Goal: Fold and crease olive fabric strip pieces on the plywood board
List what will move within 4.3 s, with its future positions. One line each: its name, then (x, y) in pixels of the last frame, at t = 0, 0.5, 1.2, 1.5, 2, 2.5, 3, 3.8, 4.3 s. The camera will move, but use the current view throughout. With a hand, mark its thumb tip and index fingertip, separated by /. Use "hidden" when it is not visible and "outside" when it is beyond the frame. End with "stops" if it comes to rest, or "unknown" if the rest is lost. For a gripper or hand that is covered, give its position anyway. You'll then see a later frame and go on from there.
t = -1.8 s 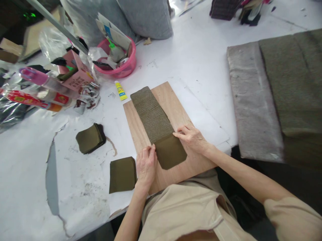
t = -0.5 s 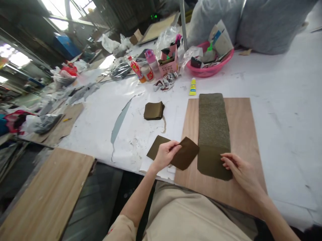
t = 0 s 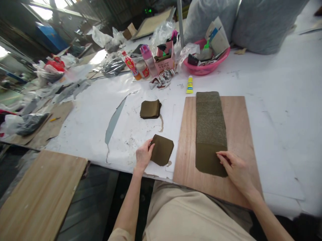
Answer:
left hand: (153, 144)/(153, 140) (164, 143)/(165, 140) (205, 149)/(203, 147) (203, 148)/(201, 146) (200, 146)/(198, 143) (201, 144)/(202, 145) (198, 145)/(202, 145) stops
right hand: (220, 156)/(217, 155) (215, 150)/(213, 150) (218, 150)/(217, 149) (221, 151)/(221, 145) (211, 147)/(208, 146) stops

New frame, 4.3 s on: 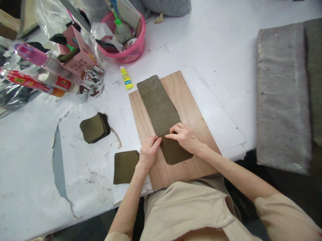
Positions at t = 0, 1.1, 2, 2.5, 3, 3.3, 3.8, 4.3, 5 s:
left hand: (158, 143)/(162, 139) (162, 144)/(167, 135) (163, 144)/(170, 134) (165, 143)/(173, 133) (167, 143)/(175, 133) (167, 144)/(173, 137) (168, 144)/(173, 138) (169, 144)/(174, 137) (167, 144)/(172, 140)
right hand: (171, 136)/(166, 137) (173, 134)/(170, 135) (180, 132)/(176, 132) (183, 131)/(178, 132) (184, 131)/(179, 131) (184, 129)/(180, 130) (182, 132)/(179, 131) (177, 131)/(178, 132) (176, 134)/(173, 135)

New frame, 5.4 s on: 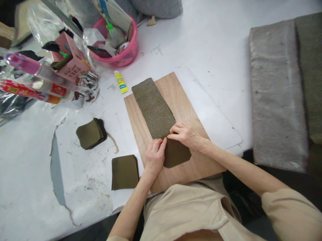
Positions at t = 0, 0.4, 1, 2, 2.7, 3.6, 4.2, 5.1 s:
left hand: (162, 146)/(167, 139) (163, 146)/(168, 138) (162, 146)/(169, 137) (165, 144)/(173, 134) (166, 143)/(175, 133) (162, 148)/(167, 138) (155, 152)/(154, 146) (172, 150)/(172, 148)
right hand: (172, 136)/(169, 138) (175, 135)/(172, 136) (176, 134)/(173, 134) (182, 132)/(179, 133) (183, 131)/(182, 134) (185, 135)/(178, 132) (183, 133)/(180, 133) (177, 146)/(181, 142)

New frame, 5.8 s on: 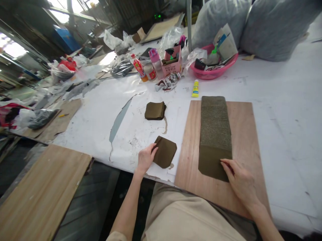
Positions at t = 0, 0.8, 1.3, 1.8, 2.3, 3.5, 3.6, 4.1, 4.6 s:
olive fabric piece with clipped corners: (215, 163) (215, 163) (215, 163) (215, 163) (215, 163) (218, 168) (217, 166) (215, 178) (213, 189)
long strip of overlapping olive fabric pieces: (215, 123) (215, 123) (215, 123) (215, 123) (213, 136) (213, 132) (213, 129) (214, 133) (214, 140)
left hand: (156, 147)/(157, 145) (192, 152)/(196, 146) (202, 160)/(206, 154) (202, 157)/(205, 150) (203, 102)/(201, 100) (209, 107)/(205, 100) (210, 109)/(206, 102) (209, 121)/(204, 112) (204, 133)/(201, 125)
right hand: (223, 164)/(221, 162) (229, 158)/(226, 152) (229, 161)/(224, 155) (235, 158)/(231, 151) (230, 105)/(233, 105) (221, 108)/(229, 101) (221, 112)/(229, 105) (222, 130)/(232, 122) (225, 145)/(236, 135)

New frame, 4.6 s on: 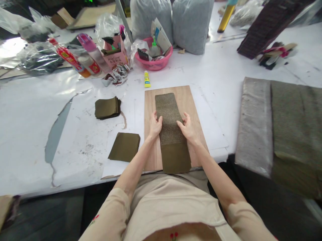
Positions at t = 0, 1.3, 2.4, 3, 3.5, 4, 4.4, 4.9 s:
left hand: (161, 116)/(158, 110) (164, 147)/(168, 143) (165, 147)/(162, 144) (162, 147)/(164, 146) (161, 148)/(166, 145) (161, 149)/(166, 145) (162, 149)/(167, 146) (163, 152)/(170, 144)
right hand: (178, 121)/(183, 111) (174, 147)/(171, 149) (173, 146)/(171, 145) (177, 145)/(170, 143) (176, 146)/(170, 144) stops

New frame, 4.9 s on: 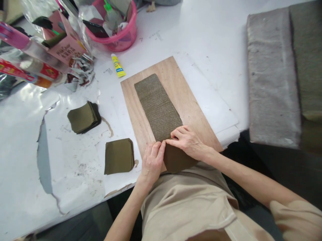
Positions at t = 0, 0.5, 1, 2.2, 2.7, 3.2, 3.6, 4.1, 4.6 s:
left hand: (161, 151)/(166, 141) (161, 151)/(166, 140) (162, 149)/(168, 139) (167, 150)/(175, 139) (168, 149)/(178, 137) (170, 148)/(180, 136) (172, 147)/(182, 135) (172, 146)/(181, 135) (157, 153)/(158, 150)
right hand: (171, 142)/(167, 141) (176, 140)/(171, 139) (176, 140)/(172, 139) (187, 135)/(182, 136) (188, 136)/(183, 136) (189, 135)/(186, 135) (191, 134)/(186, 134) (191, 136)/(183, 132) (187, 136)/(184, 134)

